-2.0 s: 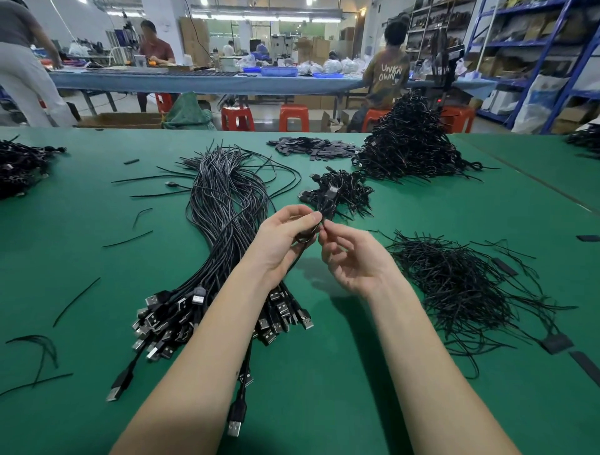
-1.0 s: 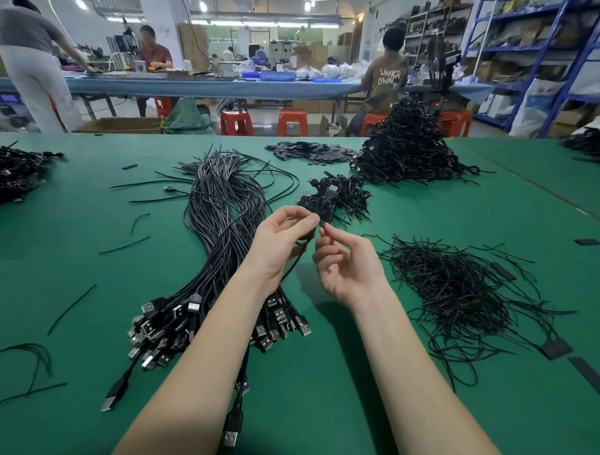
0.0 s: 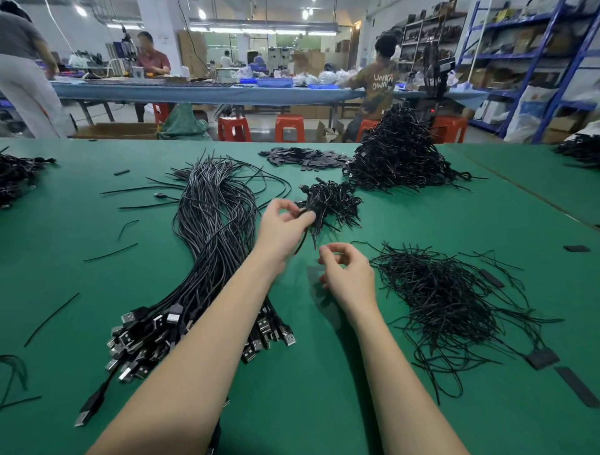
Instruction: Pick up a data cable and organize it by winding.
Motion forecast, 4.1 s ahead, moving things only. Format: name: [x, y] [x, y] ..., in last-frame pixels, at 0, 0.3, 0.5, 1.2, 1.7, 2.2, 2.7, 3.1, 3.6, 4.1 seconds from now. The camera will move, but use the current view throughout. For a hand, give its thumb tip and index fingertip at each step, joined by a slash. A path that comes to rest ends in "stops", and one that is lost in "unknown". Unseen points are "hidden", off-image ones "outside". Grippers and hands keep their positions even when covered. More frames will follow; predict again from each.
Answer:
black USB cable: [305, 216] [323, 197] [316, 200] [307, 211] hidden hidden hidden hidden hidden hidden
black USB cable: hidden hidden hidden [269, 298] [306, 260] [311, 251] [323, 288] [337, 269] [296, 272] [288, 238]
left hand: [312, 215]/[299, 211] [336, 193]/[322, 189] [325, 204]/[312, 197] [299, 237]/[303, 254] [304, 237]/[301, 267] [300, 197]/[306, 215] [271, 199]/[261, 214] [299, 215]/[327, 227] [274, 198]/[298, 205] [273, 203]/[306, 209]
right hand: [322, 244]/[321, 249] [320, 251]/[316, 257] [318, 253]/[313, 258] [270, 303]/[283, 299] [311, 256]/[311, 254] [323, 213]/[283, 230] [325, 296]/[319, 295] [313, 244]/[304, 243] [341, 261]/[334, 262] [310, 277]/[304, 269]

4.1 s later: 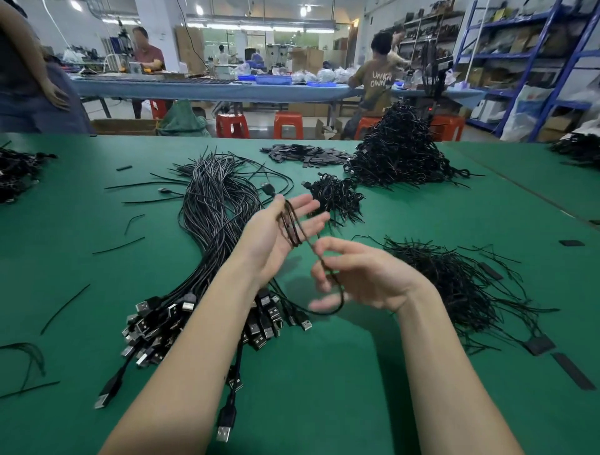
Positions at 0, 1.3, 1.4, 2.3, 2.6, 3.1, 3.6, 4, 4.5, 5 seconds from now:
black USB cable: [296, 231] [319, 238] [315, 236] [333, 229] [338, 236] [321, 234] stops
black twist tie: hidden hidden hidden hidden hidden hidden [365, 255] [358, 213] [334, 201] [323, 234]
left hand: [281, 197]/[313, 203] [309, 207]/[305, 227] [302, 205]/[304, 227] [328, 242]/[337, 228] [329, 231]/[327, 238] [310, 231]/[312, 236] [309, 232]/[311, 235] [310, 236]/[312, 238] [313, 240]/[310, 238] [313, 232]/[312, 234]
right hand: [319, 267]/[313, 260] [326, 229]/[321, 229] [325, 225]/[321, 228] [321, 226]/[324, 223] [336, 221]/[340, 232] [380, 264]/[380, 249] [368, 253]/[370, 255] [365, 209]/[366, 202] [341, 207]/[343, 198] [328, 233]/[328, 228]

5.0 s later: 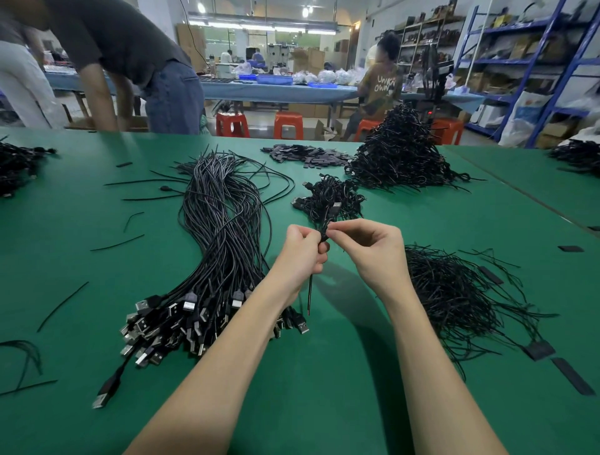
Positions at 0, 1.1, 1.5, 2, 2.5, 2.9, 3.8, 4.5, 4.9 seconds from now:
black USB cable: [322, 237] [348, 270] [315, 235] [310, 234] [311, 232] [313, 233] [308, 234] [301, 242] [308, 243]
black twist tie: [325, 235] [342, 251] [321, 230] [323, 230] [323, 225] [322, 221] [317, 223] [311, 231] [320, 232]
left hand: [314, 233]/[314, 235] [340, 268]/[328, 266] [322, 240]/[316, 233] [319, 237]/[327, 233] [318, 232]/[323, 224] [321, 219]/[319, 222] [314, 217]/[308, 214] [309, 225]/[303, 223] [318, 227]/[310, 227]
right hand: [330, 234]/[330, 229] [343, 256]/[356, 239] [329, 226]/[348, 225] [326, 230]/[326, 229] [324, 223]/[323, 228] [326, 222]/[326, 228] [319, 225]/[319, 229] [312, 239]/[312, 236] [320, 235]/[321, 240]

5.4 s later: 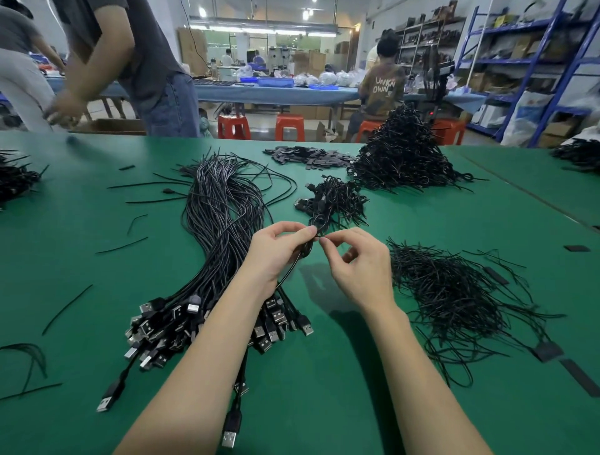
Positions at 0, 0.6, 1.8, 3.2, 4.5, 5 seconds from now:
black USB cable: [305, 246] [303, 249] [323, 209] [319, 208] hidden hidden
black USB cable: hidden hidden hidden [285, 285] [346, 277] [352, 257]
left hand: [317, 230]/[310, 230] [315, 232]/[308, 233] [322, 200]/[319, 200] [310, 224]/[315, 247] [260, 190]/[257, 213] [309, 208]/[332, 222]
right hand: [322, 239]/[323, 244] [316, 254]/[321, 242] [340, 240]/[330, 251] [289, 289]/[300, 298] [340, 275]/[330, 285] [343, 224]/[338, 227]

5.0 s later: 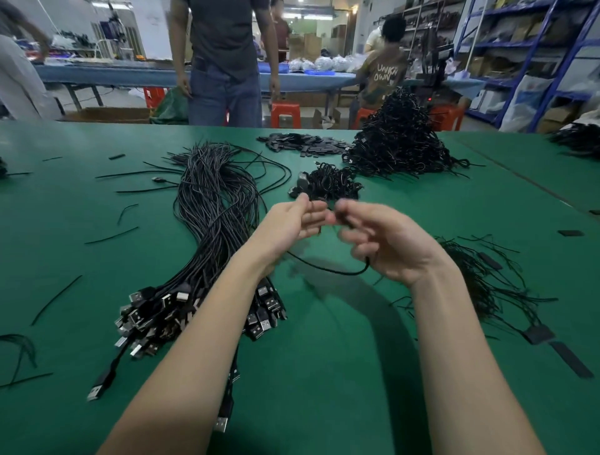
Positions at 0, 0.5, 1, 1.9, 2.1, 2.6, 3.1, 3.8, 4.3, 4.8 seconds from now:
black USB cable: [347, 244] [311, 238] [301, 214] [306, 229] [308, 229] [319, 226] [327, 216] [343, 224] [323, 220] [320, 221]
left hand: [303, 195]/[327, 209] [324, 212]/[340, 241] [291, 183]/[319, 193] [302, 202]/[330, 215] [301, 200]/[316, 212] [321, 207]/[329, 231] [325, 210]/[329, 215] [338, 215]/[337, 218] [318, 218]/[316, 220] [316, 219]/[312, 220]
right hand: [337, 211]/[332, 213] [337, 239]/[339, 232] [313, 230]/[313, 225] [317, 245]/[311, 237] [319, 263]/[309, 263] [332, 218]/[330, 214] [331, 216]/[332, 210] [345, 203]/[349, 218] [378, 270]/[387, 263] [373, 263]/[376, 261]

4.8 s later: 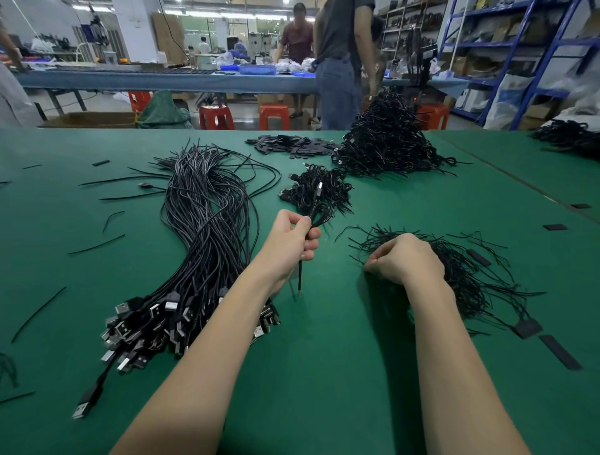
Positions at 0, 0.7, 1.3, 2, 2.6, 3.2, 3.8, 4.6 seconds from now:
black USB cable: [311, 223] [318, 225] [303, 222] [342, 259] [318, 233] [314, 234] [320, 239] [308, 240]
black twist tie: [361, 264] [319, 229] [323, 221] [336, 244] [326, 224] [324, 222] [330, 226] [316, 225]
left hand: [307, 220]/[303, 222] [312, 219]/[309, 224] [301, 211]/[295, 215] [330, 249]/[325, 251] [323, 222]/[321, 227] [316, 217]/[325, 226] [329, 228]/[324, 216] [316, 227]/[313, 223]
right hand: [365, 263]/[368, 261] [326, 226]/[321, 226] [326, 231]/[329, 222] [338, 242]/[344, 225] [331, 224]/[329, 223] [327, 219]/[329, 223] [332, 229]/[332, 230] [317, 224]/[322, 224]

